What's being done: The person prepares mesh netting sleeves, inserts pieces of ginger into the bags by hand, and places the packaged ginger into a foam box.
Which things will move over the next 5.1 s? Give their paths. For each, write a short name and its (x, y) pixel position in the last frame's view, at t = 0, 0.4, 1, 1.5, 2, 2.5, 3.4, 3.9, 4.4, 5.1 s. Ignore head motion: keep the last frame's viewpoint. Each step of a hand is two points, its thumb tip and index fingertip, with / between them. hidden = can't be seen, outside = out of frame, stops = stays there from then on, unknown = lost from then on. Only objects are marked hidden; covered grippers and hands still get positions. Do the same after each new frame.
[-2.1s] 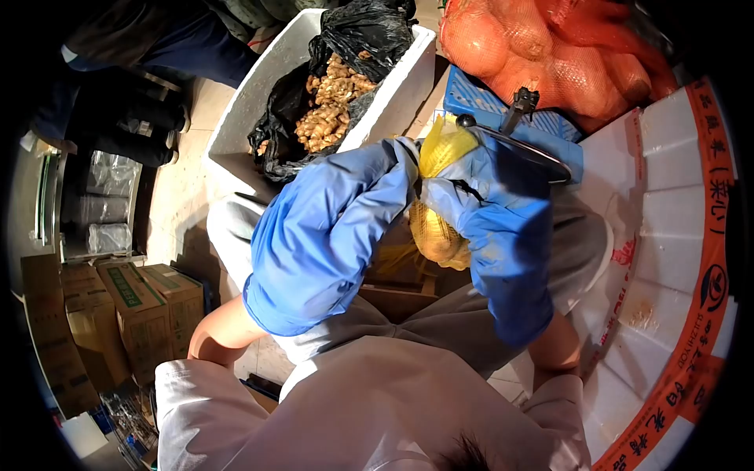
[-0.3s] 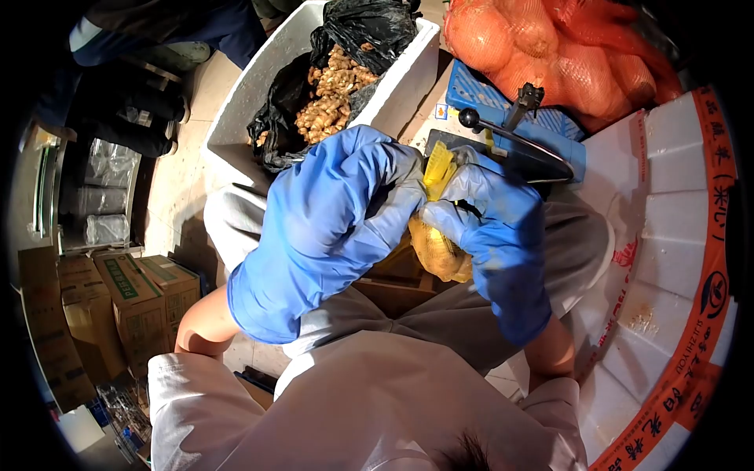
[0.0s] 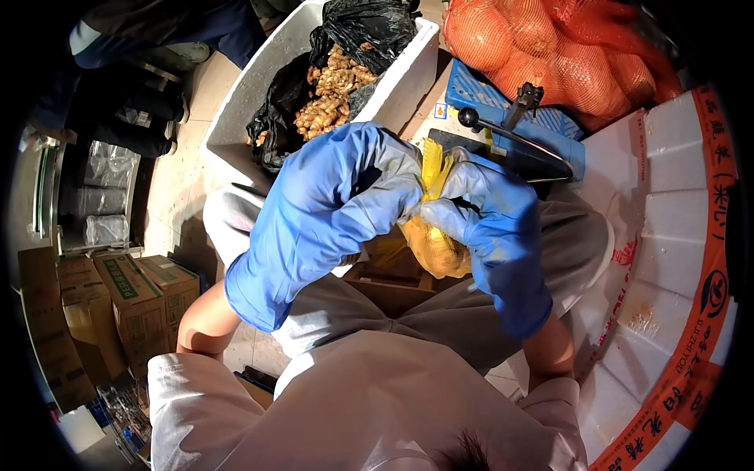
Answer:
yellow mesh bag of ginger: (435, 241) (438, 252) (441, 267) (427, 284) (436, 288) (442, 297) (436, 281) (429, 275) (423, 269) (414, 272)
left hand: (408, 188)/(400, 181) (412, 214)/(429, 178) (387, 234)/(394, 214) (284, 108)/(283, 73) (405, 229)/(399, 194) (415, 292)/(434, 234) (416, 256)/(416, 227) (404, 249)/(406, 224) (398, 245)/(392, 232) (393, 230)/(386, 213)
right hand: (419, 214)/(435, 200) (424, 235)/(423, 179) (426, 238)/(416, 185) (398, 255)/(408, 247) (419, 267)/(423, 238) (424, 274)/(443, 232) (415, 261)/(440, 237) (419, 249)/(436, 212) (427, 234)/(427, 203) (419, 237)/(425, 213)

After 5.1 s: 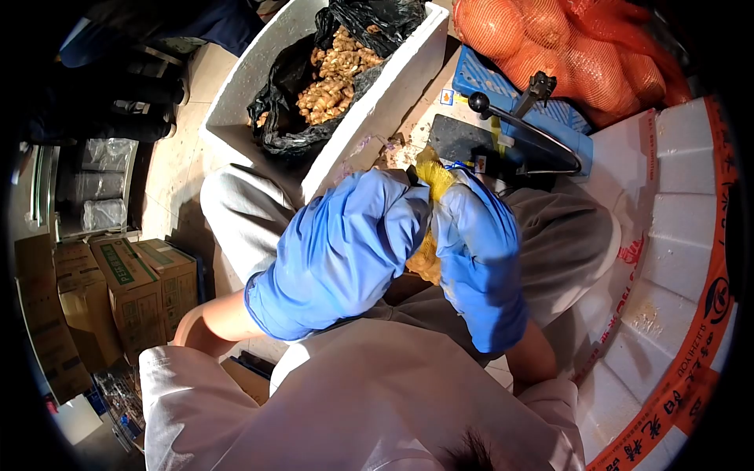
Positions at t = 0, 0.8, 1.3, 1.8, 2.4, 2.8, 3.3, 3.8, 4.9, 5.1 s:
yellow mesh bag of ginger: (425, 259) (423, 257) (417, 251) (428, 249) (429, 241) (445, 159) (458, 247) (459, 288) (444, 299) (449, 298)
left hand: (404, 214)/(397, 195) (392, 233)/(397, 205) (366, 164)/(363, 144) (384, 202)/(376, 175) (459, 214)/(459, 174) (439, 194)/(439, 171) (391, 221)/(399, 231) (357, 231)/(378, 257) (404, 243)/(410, 243) (401, 245)/(408, 246)
right hand: (431, 222)/(439, 196) (416, 222)/(430, 204) (419, 220)/(434, 211) (430, 217)/(448, 185) (462, 191)/(470, 160) (512, 188)/(535, 151) (499, 176)/(501, 118) (449, 207)/(446, 181) (447, 235)/(446, 222) (449, 229)/(444, 220)

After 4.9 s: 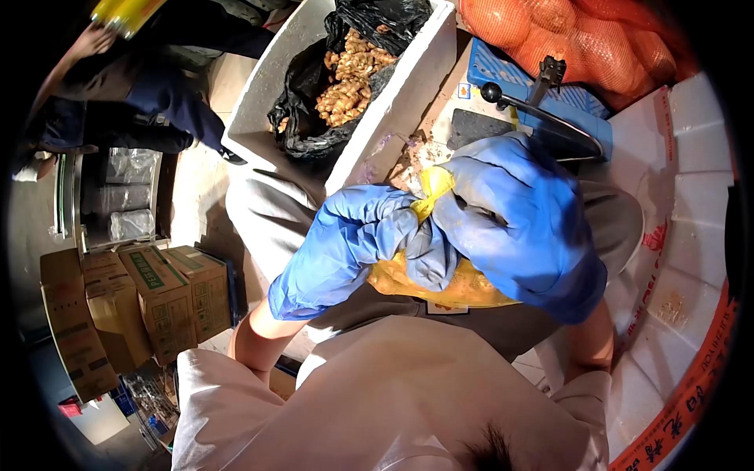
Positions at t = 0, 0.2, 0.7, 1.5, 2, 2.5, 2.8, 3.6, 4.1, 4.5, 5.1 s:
yellow mesh bag of ginger: (454, 286) (457, 285) (449, 288) (442, 285) (435, 287) (413, 288) (420, 289) (452, 289) (449, 280) (460, 300) (473, 301)
left hand: (409, 231)/(418, 232) (404, 231)/(417, 235) (404, 226)/(420, 237) (363, 226)/(375, 239) (362, 235)/(387, 243) (388, 224)/(405, 244) (402, 227)/(415, 245) (418, 213)/(431, 231) (406, 214)/(421, 234) (398, 229)/(409, 257) (415, 247)/(433, 269)
right hand: (456, 223)/(452, 209) (457, 216)/(449, 206) (467, 239)/(453, 212) (480, 151)/(480, 120) (435, 211)/(433, 184) (421, 231)/(431, 199) (423, 227)/(431, 200) (447, 212)/(440, 194) (440, 205)/(448, 180) (454, 216)/(431, 169) (431, 208)/(430, 184)

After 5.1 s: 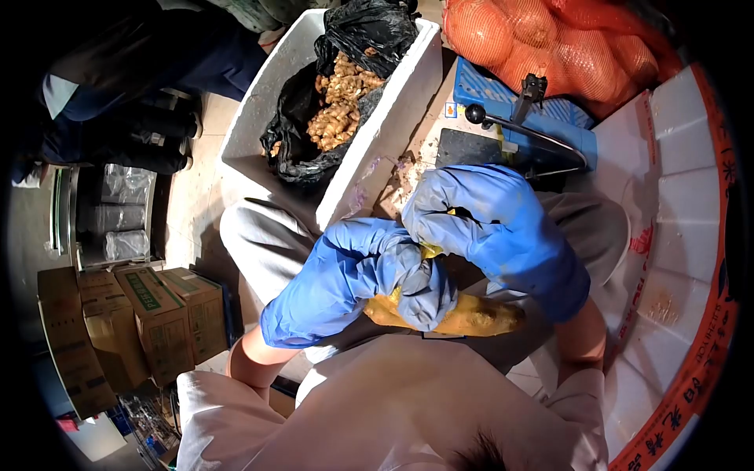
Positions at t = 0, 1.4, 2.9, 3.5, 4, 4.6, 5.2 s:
yellow mesh bag of ginger: (457, 316) (441, 291) (440, 273) (432, 274) (456, 267) (443, 257) (432, 230)
left hand: (402, 271)/(420, 289) (398, 261)/(405, 258) (408, 235)/(414, 240) (401, 250)/(401, 258) (422, 293)/(423, 279) (420, 272)/(415, 265) (419, 263)/(407, 250)
right hand: (417, 234)/(415, 212) (415, 224)/(409, 205) (421, 202)/(412, 183) (459, 249)/(449, 216) (482, 249)/(476, 215) (435, 281)/(447, 252) (422, 262)/(434, 238)

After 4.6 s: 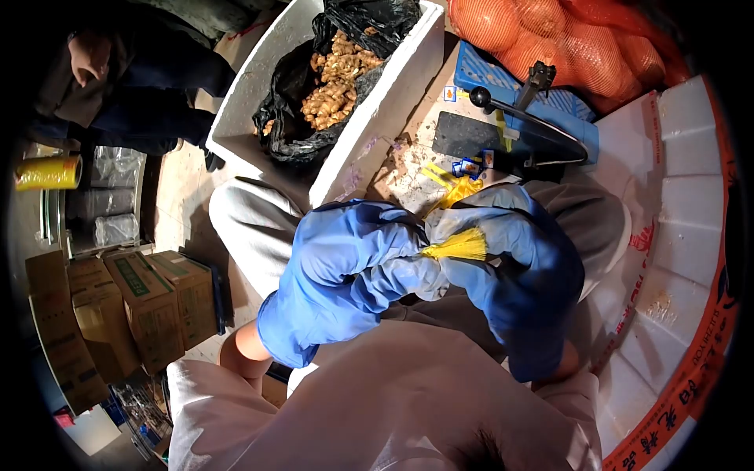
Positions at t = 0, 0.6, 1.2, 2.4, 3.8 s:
yellow mesh bag of ginger: (457, 246) (445, 215) (447, 245) (411, 243) (426, 263)
left hand: (433, 262)/(427, 253) (430, 252)/(417, 236) (412, 266)/(417, 240) (404, 212)/(394, 197) (418, 243)/(407, 218)
right hand: (444, 271)/(461, 240) (432, 250)/(448, 224) (441, 238)/(456, 206) (423, 238)/(444, 190) (445, 252)/(452, 226)

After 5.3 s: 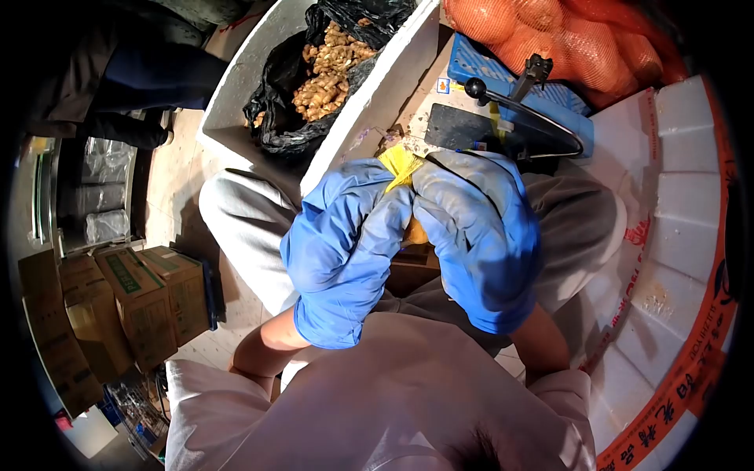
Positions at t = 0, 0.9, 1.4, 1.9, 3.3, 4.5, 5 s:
yellow mesh bag of ginger: (412, 226) (412, 163) (390, 170) (400, 223) (429, 193) (413, 201) (413, 201)
left hand: (403, 201)/(393, 185) (399, 181)/(393, 177) (359, 164)/(353, 155) (365, 193)/(368, 188) (384, 182)/(391, 180) (391, 178)/(399, 170) (386, 169)/(372, 148)
right hand: (419, 211)/(425, 179) (415, 192)/(419, 175) (449, 153)/(446, 143) (459, 161)/(433, 154) (435, 177)/(443, 179) (405, 169)/(405, 173) (407, 155)/(400, 160)

